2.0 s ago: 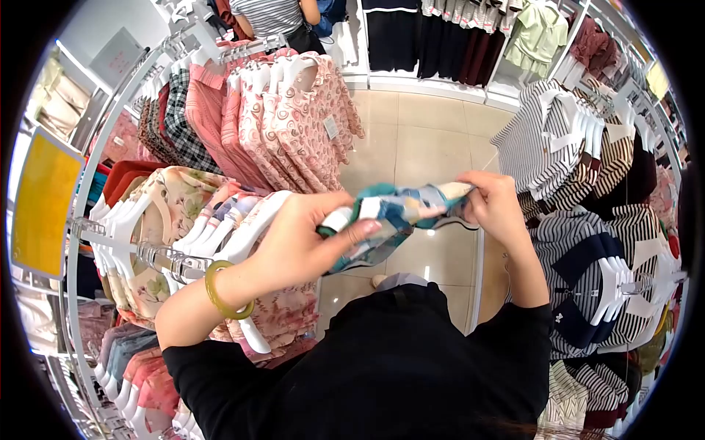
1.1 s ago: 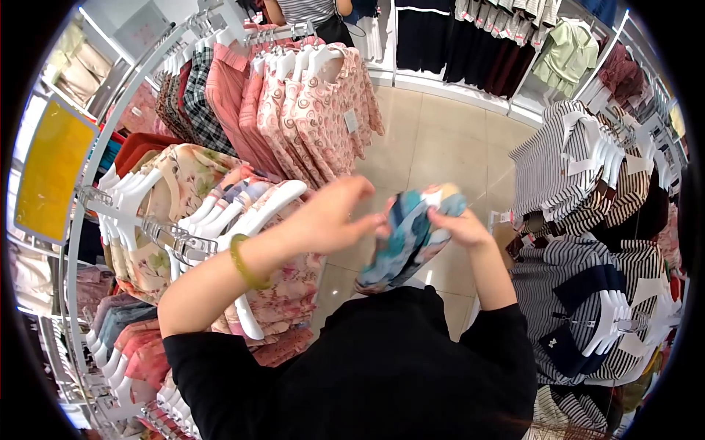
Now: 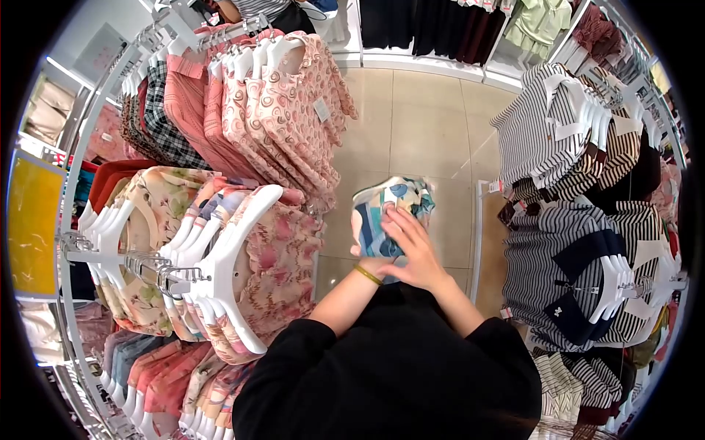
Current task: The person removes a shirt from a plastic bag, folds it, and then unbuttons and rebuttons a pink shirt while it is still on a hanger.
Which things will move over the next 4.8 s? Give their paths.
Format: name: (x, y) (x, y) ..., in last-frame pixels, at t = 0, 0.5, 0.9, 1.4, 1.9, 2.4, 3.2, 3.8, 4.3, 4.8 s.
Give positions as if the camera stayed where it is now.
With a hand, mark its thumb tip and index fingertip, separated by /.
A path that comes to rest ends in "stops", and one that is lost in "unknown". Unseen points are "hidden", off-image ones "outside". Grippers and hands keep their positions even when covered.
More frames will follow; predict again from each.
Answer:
blue and teal patterned shirt: (391, 217) (379, 237) (362, 254) (358, 237) (361, 253) (338, 268) (333, 387) outside (288, 439) outside
left hand: (388, 203)/(408, 184) (375, 224)/(393, 223) (358, 230)/(377, 227) (364, 232)/(384, 231) (334, 236)/(353, 227) (323, 273)/(328, 257) outside outside outside outside
right hand: (383, 260)/(389, 222) (386, 257)/(384, 240) (363, 279)/(358, 271) (363, 267)/(368, 242) (371, 269)/(358, 253) (355, 269)/(339, 248) (340, 396)/(326, 386) outside outside outside

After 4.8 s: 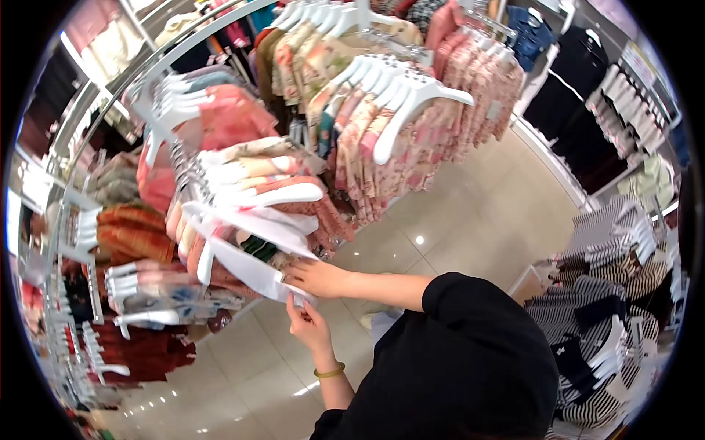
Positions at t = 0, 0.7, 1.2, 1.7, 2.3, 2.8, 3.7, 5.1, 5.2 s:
white plastic bag with red print: (253, 251) (283, 247) stops
left hand: (306, 302)/(292, 294) (611, 222)/(606, 180) (644, 126)/(651, 138) (602, 106)/(625, 118) (583, 53)/(589, 64) (499, 75)/(488, 56) (496, 67)/(489, 66) (474, 66)/(468, 54) (476, 67)/(470, 55)
right hand: (304, 286)/(292, 277) (452, 253)/(446, 250) (530, 214)/(527, 210) (534, 180)/(532, 177) (528, 129)/(525, 127) (525, 65)/(523, 56) (514, 64)/(510, 57) (486, 45)/(482, 34) (487, 45)/(482, 35)

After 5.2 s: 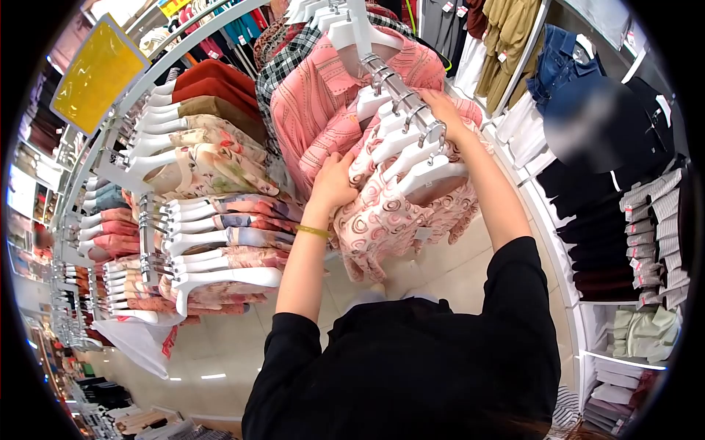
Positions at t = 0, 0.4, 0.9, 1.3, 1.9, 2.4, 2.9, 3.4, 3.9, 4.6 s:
pink striped shirt on a hanger: (325, 93) (325, 93) (325, 93) (325, 93) (325, 93) (345, 84) (402, 94) (390, 98) (387, 86) (387, 86)
left hand: (351, 188)/(353, 158) (344, 197)/(347, 169) (357, 151)/(354, 123) (352, 136)/(351, 117) (359, 122)/(341, 97) (368, 139)/(371, 114) (360, 138)/(365, 119) (361, 137)/(363, 115) (343, 148)/(324, 126) (339, 151)/(332, 138)
right hand: (422, 120)/(417, 96) (423, 138)/(416, 111) (428, 107)/(425, 98) (428, 127)/(422, 113) (416, 84)/(413, 64) (389, 36)/(387, 23) (433, 75)/(422, 62) (413, 93)/(405, 80) (421, 95)/(422, 86) (432, 137)/(422, 120)

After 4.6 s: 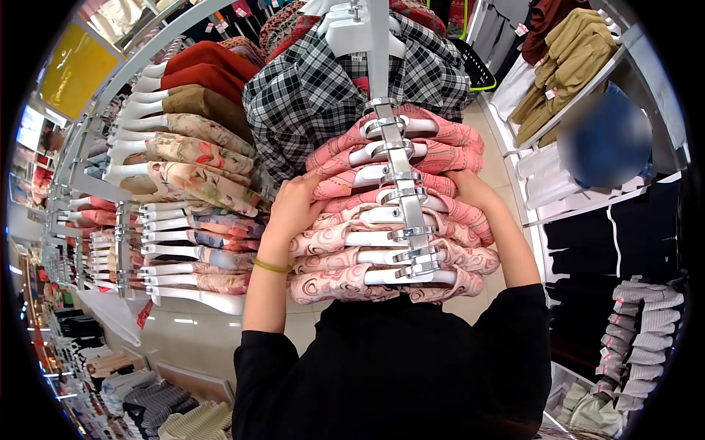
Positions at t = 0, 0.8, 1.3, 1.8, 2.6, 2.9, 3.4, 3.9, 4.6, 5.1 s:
pink striped shirt on a hanger: (430, 202) (430, 202) (430, 202) (429, 193) (486, 207) (529, 255) (527, 328) (502, 394) outside (370, 365)
left hand: (323, 200)/(320, 181) (341, 193)/(329, 170) (338, 196)/(324, 182) (374, 252)/(368, 211) (373, 251)/(380, 206) (378, 251)/(386, 205) (370, 251)/(372, 209) (377, 292)/(389, 273) (383, 374)/(391, 350) (333, 353)/(338, 341)
right hand: (440, 199)/(436, 172) (484, 190)/(497, 167) (488, 189)/(489, 182) (461, 211)/(457, 188) (528, 222)/(539, 213) (566, 292)/(578, 292) (550, 361)/(557, 366) (529, 426)/(535, 428) outside (432, 391)/(460, 379)

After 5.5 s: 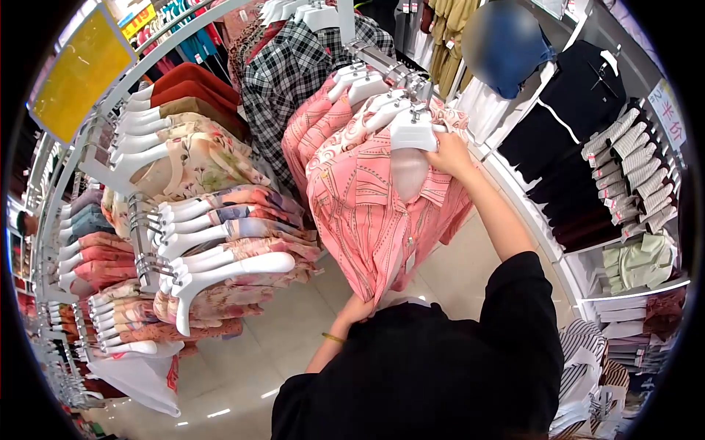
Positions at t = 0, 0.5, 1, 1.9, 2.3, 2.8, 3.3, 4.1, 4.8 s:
pink striped shirt on a hanger: (380, 203) (359, 190) (375, 202) (377, 208) (381, 217) (395, 236) (415, 257) (425, 260) (403, 253)
left hand: (380, 295)/(380, 288) (349, 270)/(351, 271) (357, 286)/(355, 285) (343, 286)/(339, 282) (359, 306)/(356, 307) (354, 322)/(350, 314) (351, 335)/(351, 326) (375, 336)/(371, 324) (370, 342)/(365, 337)
right hand: (421, 146)/(428, 135) (406, 138)/(412, 131) (418, 155)/(425, 145) (435, 235)/(439, 220) (426, 286)/(430, 266) (453, 304)/(453, 296) (481, 301)/(476, 295) (488, 306)/(480, 298) (461, 334)/(460, 314)

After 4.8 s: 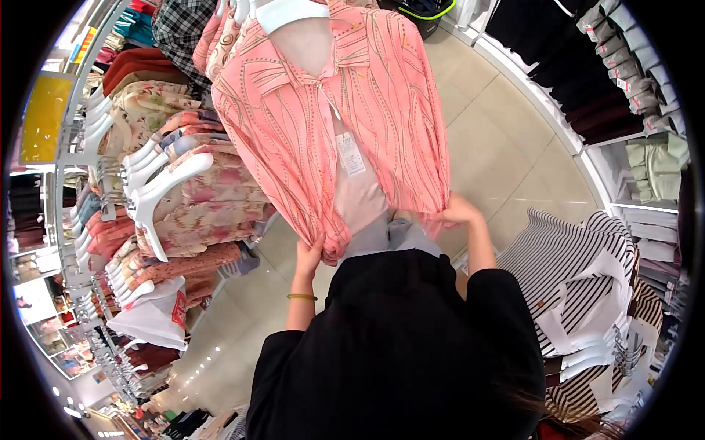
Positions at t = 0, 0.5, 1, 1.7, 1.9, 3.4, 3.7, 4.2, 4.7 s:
pink striped shirt on a hanger: (336, 126) (344, 104) (332, 99) (330, 94) (321, 99) (330, 71) (325, 70) (323, 59) (297, 49)
left hand: (322, 233)/(321, 229) (392, 237)/(380, 199) (378, 221)/(384, 211) (372, 219)/(379, 209) (379, 241)/(385, 240) (315, 67)/(306, 57) (321, 63)/(324, 72) (307, 61)/(308, 61) (296, 73)/(296, 64)
right hand: (431, 217)/(430, 193) (394, 189)/(388, 182) (397, 221)/(386, 197) (454, 189)/(452, 177) (420, 185)/(424, 172) (388, 178)/(400, 176) (383, 163)/(395, 160) (390, 133)/(397, 129) (315, 67)/(314, 61)

